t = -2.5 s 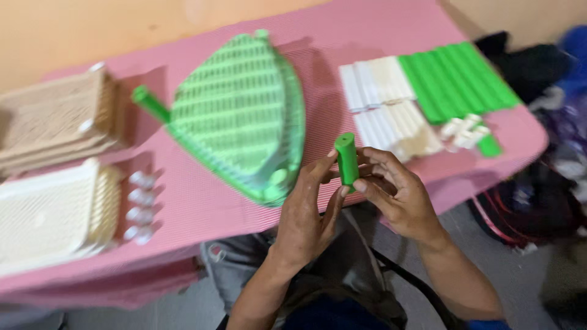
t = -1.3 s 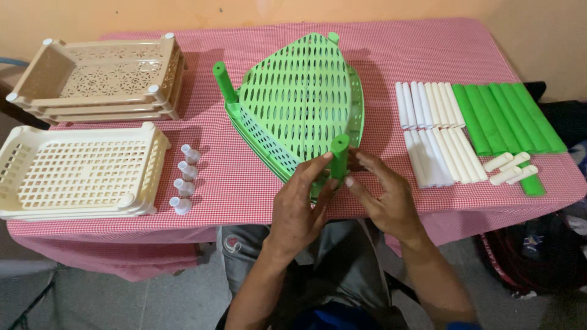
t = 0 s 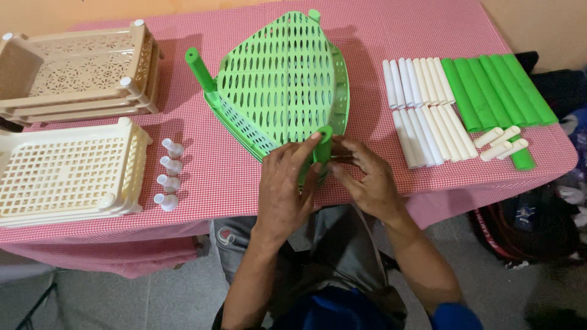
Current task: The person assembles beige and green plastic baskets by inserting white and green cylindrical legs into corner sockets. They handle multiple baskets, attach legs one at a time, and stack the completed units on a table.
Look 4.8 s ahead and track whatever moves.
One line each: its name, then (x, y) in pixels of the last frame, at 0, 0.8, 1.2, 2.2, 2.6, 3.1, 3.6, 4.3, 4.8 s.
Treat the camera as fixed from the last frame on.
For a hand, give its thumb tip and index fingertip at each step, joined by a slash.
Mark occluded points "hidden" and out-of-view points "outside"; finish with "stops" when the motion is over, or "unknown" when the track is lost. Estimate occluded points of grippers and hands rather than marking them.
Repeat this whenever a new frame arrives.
short green plastic leg: (323, 148) (326, 150) (325, 150) (325, 153) (324, 152) (320, 151) (280, 171) (227, 157) (205, 152)
green triangular basket with legs: (275, 87) (275, 87) (275, 87) (275, 87) (275, 87) (275, 84) (284, 97) (293, 96) (291, 99)
stack of green triangular baskets: (280, 99) (280, 99) (280, 99) (280, 99) (280, 99) (278, 96) (286, 110) (296, 111) (292, 114)
left hand: (318, 168)/(315, 135) (323, 171)/(320, 137) (323, 171)/(321, 138) (322, 173)/(321, 140) (324, 177)/(318, 141) (330, 176)/(304, 140) (292, 196)/(264, 153) (295, 182)/(284, 163) (278, 169)/(267, 162)
right hand: (330, 167)/(331, 139) (333, 171)/(330, 146) (331, 172)/(327, 146) (330, 172)/(326, 150) (336, 168)/(332, 143) (339, 119)/(344, 99) (321, 148)/(328, 136) (350, 132)/(350, 109) (338, 143)/(338, 135)

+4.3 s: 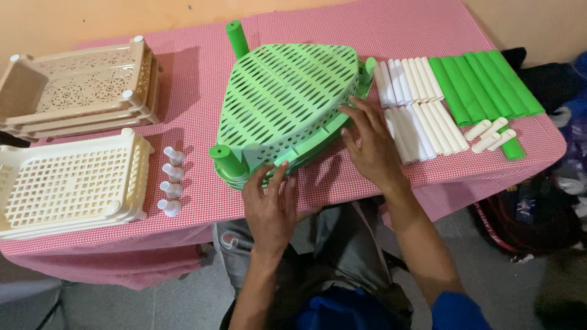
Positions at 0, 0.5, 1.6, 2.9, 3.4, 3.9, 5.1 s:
short green plastic leg: (227, 160) (207, 156) (191, 143) hidden hidden hidden (207, 139)
short green plastic leg: (511, 147) (511, 147) (511, 147) (511, 147) (514, 148) (552, 156) (410, 106)
green triangular basket with legs: (289, 101) (287, 104) (290, 108) (294, 113) stops
stack of green triangular baskets: (292, 115) (289, 118) (292, 124) stops
left hand: (293, 183)/(282, 164) (277, 171)/(266, 164) (278, 174)/(268, 165) (521, 188)/(539, 161) (520, 184)/(530, 157) (542, 189)/(554, 167) (416, 121)/(418, 88)
right hand: (345, 132)/(343, 110) (333, 143)/(333, 136) (340, 161)/(346, 152) (545, 171)/(576, 151) (521, 167)/(542, 144) (547, 172)/(579, 161) (406, 135)/(429, 105)

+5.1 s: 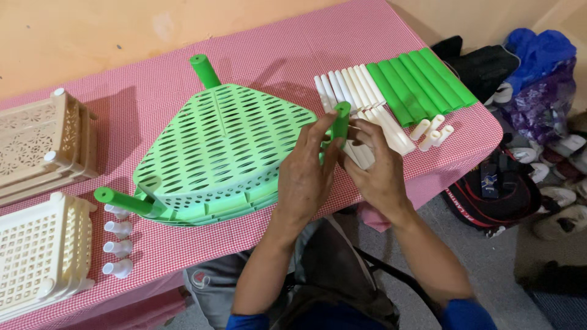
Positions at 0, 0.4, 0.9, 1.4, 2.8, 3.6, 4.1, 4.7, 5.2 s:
left hand: (341, 143)/(332, 112) (334, 137)/(327, 108) (333, 139)/(326, 114) (333, 141)/(328, 117) (288, 199)/(253, 183) (197, 220)/(132, 205) (191, 219)/(129, 205) (189, 219)/(135, 205) (191, 215)/(134, 200)
right hand: (341, 154)/(354, 122) (332, 146)/(344, 114) (329, 150)/(339, 117) (329, 151)/(340, 119) (326, 154)/(336, 129) (316, 168)/(322, 139) (321, 162)/(325, 135) (322, 164)/(327, 134) (314, 160)/(322, 131)

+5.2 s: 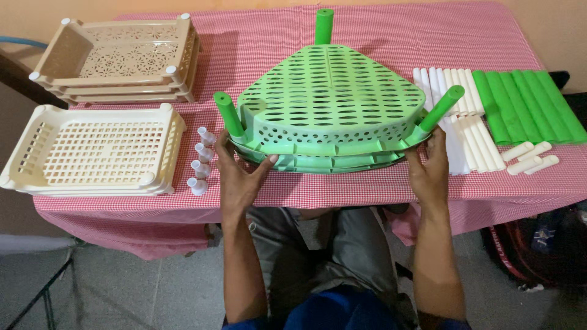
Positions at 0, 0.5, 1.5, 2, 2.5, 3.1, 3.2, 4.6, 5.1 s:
left hand: (275, 157)/(231, 127) (243, 139)/(232, 126) (245, 139)/(228, 125) (244, 134)/(227, 123) outside (335, 51)/(312, 54) (333, 44)/(312, 55) (345, 42)/(321, 53) (352, 20)/(330, 35)
right hand: (403, 143)/(422, 117) (424, 134)/(424, 119) (427, 130)/(429, 116) (423, 136)/(429, 119) (404, 171)/(410, 159) (355, 166)/(339, 155) (355, 164)/(339, 154) (349, 167)/(346, 148) (351, 165)/(350, 146)

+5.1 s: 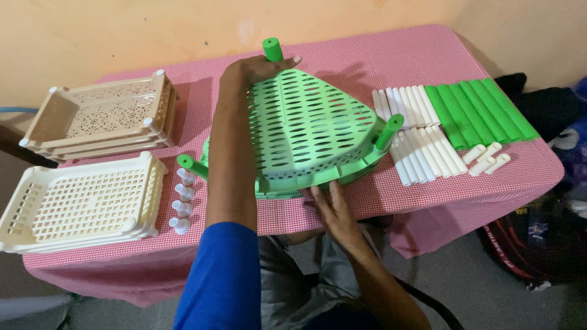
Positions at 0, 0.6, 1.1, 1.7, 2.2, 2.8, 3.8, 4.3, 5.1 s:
short green plastic leg: (194, 166) (196, 166) (190, 165) (189, 166) (188, 161) (194, 161) (200, 165) (198, 169) (203, 190)
short green plastic leg: (388, 132) (388, 125) (381, 120) (372, 121) (375, 117) (367, 117) (378, 111) (391, 112) (402, 128)
green triangular basket with legs: (293, 127) (293, 129) (289, 130) (285, 127) (284, 125) (283, 127) (292, 129) (297, 128) (298, 139)
left hand: (299, 61)/(287, 74) (299, 66)/(279, 82) (253, 177)/(225, 152) (214, 176)/(204, 163) (213, 175)/(207, 165) (211, 179)/(205, 168) (216, 183)/(212, 175) (218, 188)/(207, 174) (222, 204)/(211, 189)
right hand: (316, 189)/(316, 170) (329, 174)/(316, 173) (328, 168)/(313, 165) (326, 162)/(308, 164) (339, 163)/(328, 170) (333, 39)/(327, 53) (265, 69)/(277, 91) (280, 27)/(279, 70) (427, 81)/(404, 80)

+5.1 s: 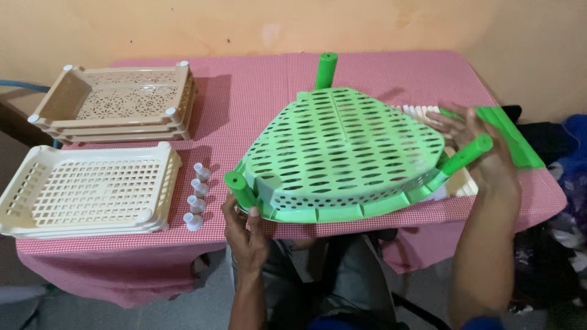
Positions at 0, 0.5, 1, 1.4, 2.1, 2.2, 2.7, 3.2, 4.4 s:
short green plastic leg: (241, 191) (242, 196) (238, 167) (239, 117) (236, 74) (233, 76) (231, 173) (244, 202) (243, 200)
short green plastic leg: (466, 155) (457, 163) (443, 144) (420, 104) (403, 59) (411, 62) (429, 166) (418, 195) (421, 190)
green triangular basket with legs: (341, 151) (339, 156) (334, 138) (326, 102) (318, 65) (320, 63) (327, 149) (328, 178) (327, 176)
stack of green triangular baskets: (316, 158) (319, 145) (322, 132) (325, 121) (320, 88) stops
left hand: (255, 207)/(242, 190) (255, 214)/(243, 195) (251, 185)/(241, 169) (249, 136)/(242, 124) (245, 93)/(240, 86) (243, 97)/(238, 89) (242, 191)/(232, 172) (255, 216)/(239, 200) (256, 208)/(237, 192)
right hand: (473, 112)/(444, 108) (418, 188)/(414, 167) (406, 174)/(402, 153) (391, 133)/(383, 128) (376, 91)/(372, 89) (380, 98)/(376, 91) (395, 189)/(413, 159) (396, 206)/(409, 196) (405, 199)/(414, 193)

